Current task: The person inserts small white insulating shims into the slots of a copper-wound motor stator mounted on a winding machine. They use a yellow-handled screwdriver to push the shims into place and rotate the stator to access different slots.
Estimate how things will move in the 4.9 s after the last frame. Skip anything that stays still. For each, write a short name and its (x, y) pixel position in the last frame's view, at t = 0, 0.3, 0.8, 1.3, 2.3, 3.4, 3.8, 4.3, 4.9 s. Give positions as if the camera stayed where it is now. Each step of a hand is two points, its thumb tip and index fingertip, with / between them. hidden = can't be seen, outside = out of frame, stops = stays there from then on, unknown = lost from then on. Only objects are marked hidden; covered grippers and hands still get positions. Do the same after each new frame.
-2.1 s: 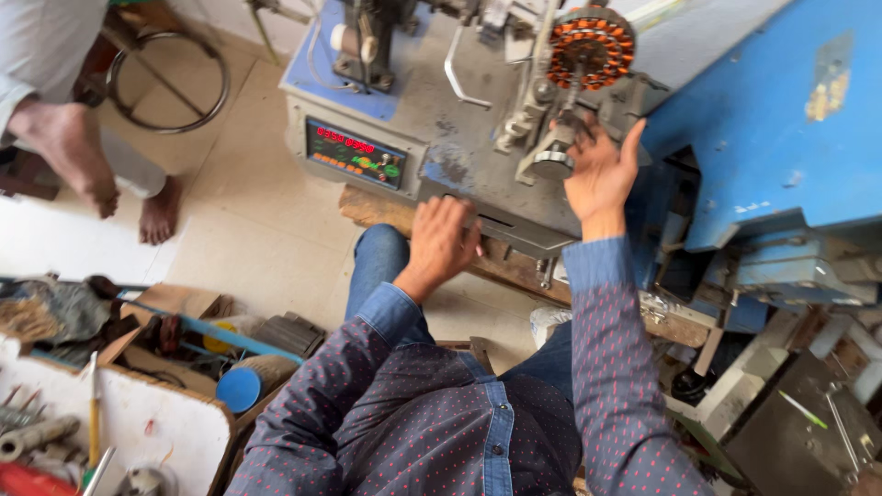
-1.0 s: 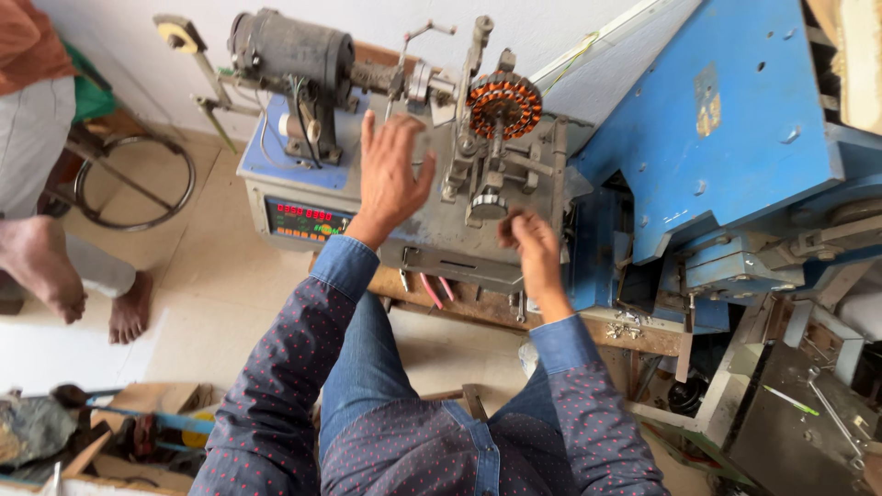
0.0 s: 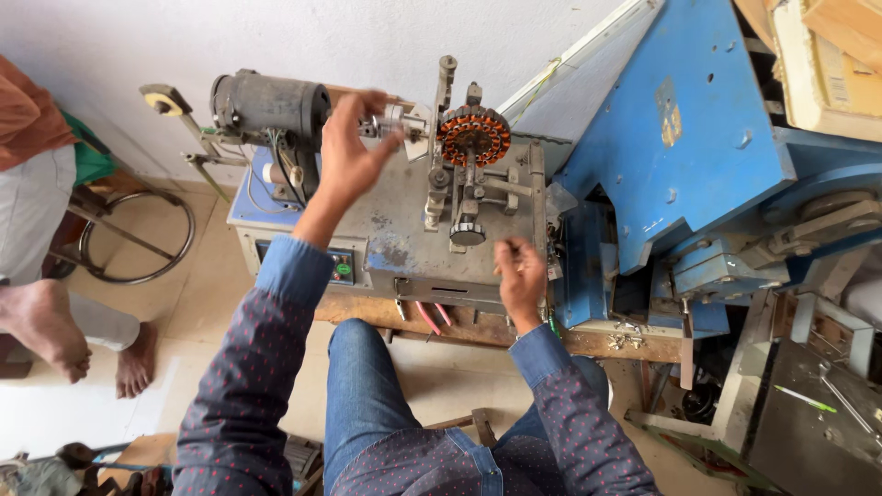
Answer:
left hand: (407, 128)/(385, 95) (416, 183)/(404, 146) (415, 161)/(409, 163) (420, 166)/(420, 159) (423, 184)/(412, 183) (435, 139)/(422, 143) (426, 164)/(425, 173) (435, 171)/(440, 177) (436, 174)/(442, 180)
right hand: (496, 242)/(492, 243) (450, 173)/(438, 145) (422, 149)/(428, 153) (416, 153)/(429, 149) (415, 164)/(426, 156) (411, 181)/(407, 170) (472, 158)/(476, 166) (431, 156)/(446, 180) (439, 156)/(441, 170)

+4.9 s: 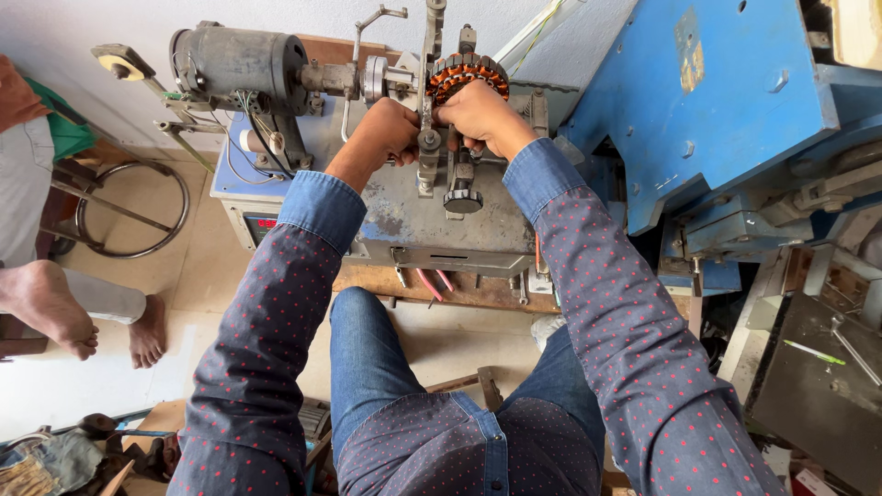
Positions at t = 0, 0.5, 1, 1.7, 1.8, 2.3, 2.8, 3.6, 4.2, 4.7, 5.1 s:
left hand: (428, 134)/(435, 141) (428, 131)/(439, 136) (408, 119)/(408, 114) (391, 156)/(391, 145) (389, 191)/(394, 180) (412, 309)/(413, 298) (412, 309)/(408, 301) (410, 312)/(407, 304) (366, 335)/(368, 328) (355, 322)/(355, 326) (351, 381)/(345, 397)
right hand: (430, 114)/(433, 129) (444, 111)/(444, 121) (481, 117)/(476, 125) (476, 139)/(473, 143) (496, 138)/(492, 144) (478, 233)/(484, 216) (534, 337)/(536, 317) (534, 349)/(537, 329) (554, 326)/(547, 320) (547, 327)/(540, 324) (542, 325)/(538, 332)

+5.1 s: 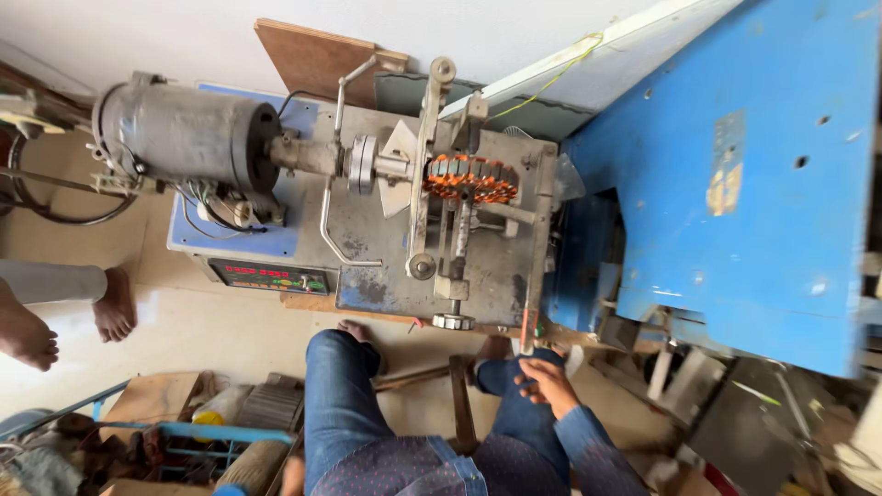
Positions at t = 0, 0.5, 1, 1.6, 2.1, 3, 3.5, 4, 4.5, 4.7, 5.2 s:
brown wooden stool: (448, 386) (437, 396) outside outside stops
left hand: (329, 391)/(323, 406) (378, 333)/(349, 323) outside outside outside (241, 436)/(240, 436) (239, 437)/(238, 437) (235, 449)/(234, 451) (239, 449)/(238, 452) (229, 463)/(227, 466) (240, 459)/(239, 464)
right hand: (518, 359)/(513, 360) (511, 374)/(513, 359) (554, 379)/(555, 367) (508, 373)/(516, 371) (485, 397)/(495, 383) (468, 409)/(475, 388) (474, 404)/(479, 387) (465, 410)/(472, 392) (472, 400)/(476, 383) (469, 401)/(474, 384) (475, 393)/(477, 376)

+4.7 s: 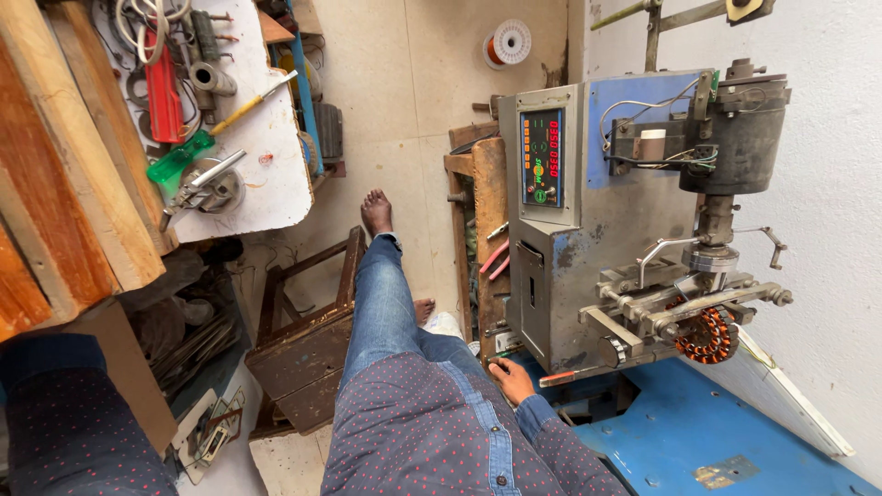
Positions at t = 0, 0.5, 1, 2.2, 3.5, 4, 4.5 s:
bunch of small white shims: hidden hidden (85, 350) (615, 256) stops
small white insulating shim: hidden hidden hidden hidden (585, 246) (571, 349) (598, 340)
left hand: (369, 164)/(364, 163) (370, 171)/(364, 171) (110, 323)/(104, 329) (621, 244)/(626, 242) (598, 244)/(598, 240) (563, 333)/(570, 333) (583, 330)/(581, 326)
right hand: (475, 349)/(476, 342) (478, 349)/(479, 341) (483, 351)/(483, 341) (503, 402)/(501, 390) (520, 438)/(523, 435) (574, 359)/(577, 353) (603, 353)/(599, 347)

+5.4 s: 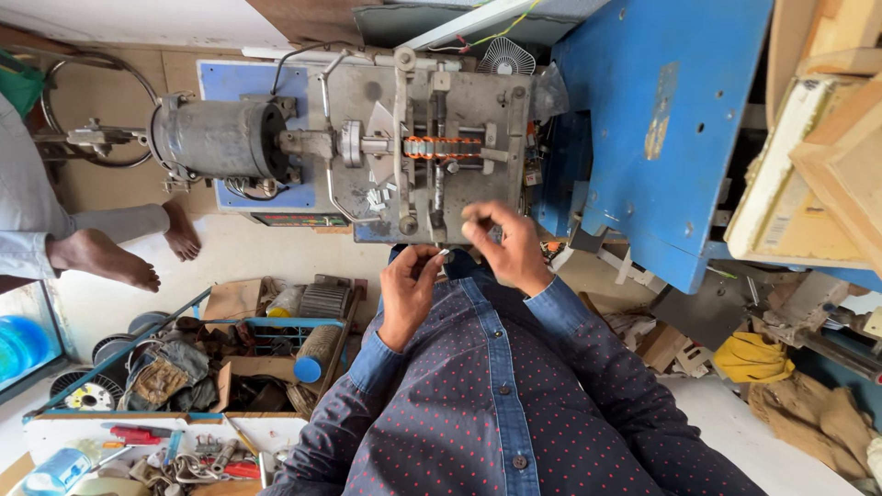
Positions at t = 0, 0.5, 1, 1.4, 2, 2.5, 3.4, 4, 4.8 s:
small white insulating shim: (469, 222) (453, 162) (464, 182) (466, 188) (464, 165) (466, 161) hidden hidden hidden
small white insulating shim: (444, 254) (397, 246) (396, 246) (402, 246) (398, 245) (395, 247) (432, 248) (430, 248) (430, 237)
left hand: (440, 256)/(436, 254) (394, 249)/(389, 246) (393, 250)/(389, 247) (399, 250)/(395, 247) (395, 250)/(393, 248) (392, 251)/(390, 249) (423, 251)/(422, 246) (427, 252)/(422, 245) (428, 241)/(427, 233)
right hand: (466, 227)/(466, 214) (455, 172)/(458, 158) (463, 185)/(466, 178) (460, 188)/(459, 185) (460, 154)/(456, 158) (466, 152)/(460, 151) (441, 250)/(443, 233) (436, 251)/(440, 237) (434, 237)/(439, 227)

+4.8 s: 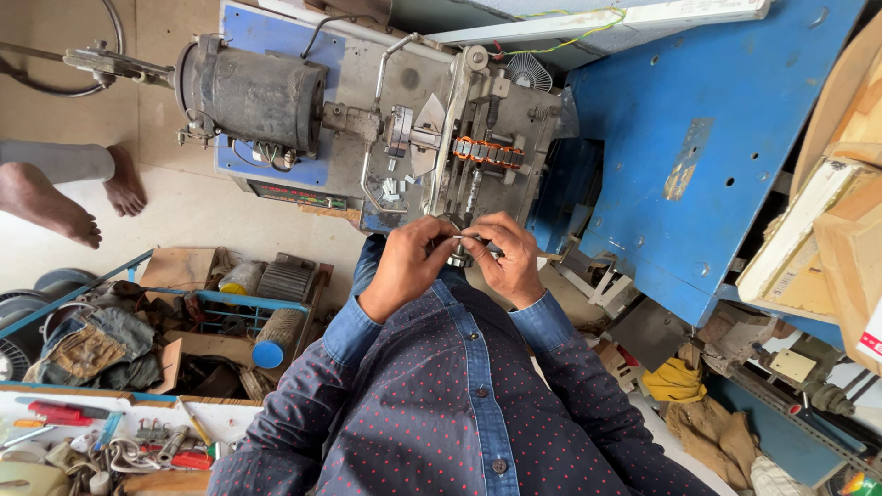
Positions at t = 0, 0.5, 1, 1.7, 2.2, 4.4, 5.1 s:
small white insulating shim: (458, 238) (485, 261) (536, 232) hidden hidden hidden hidden
left hand: (455, 243)/(453, 234) (447, 281)/(443, 266) (346, 270)/(346, 269) (301, 326)/(303, 322) (302, 364)/(299, 363) unknown
right hand: (463, 240)/(469, 230) (491, 255)/(497, 253) (542, 231)/(542, 229) (537, 272)/(531, 266) (530, 285)/(514, 283) (506, 273)/(494, 268) (519, 183)/(524, 166)

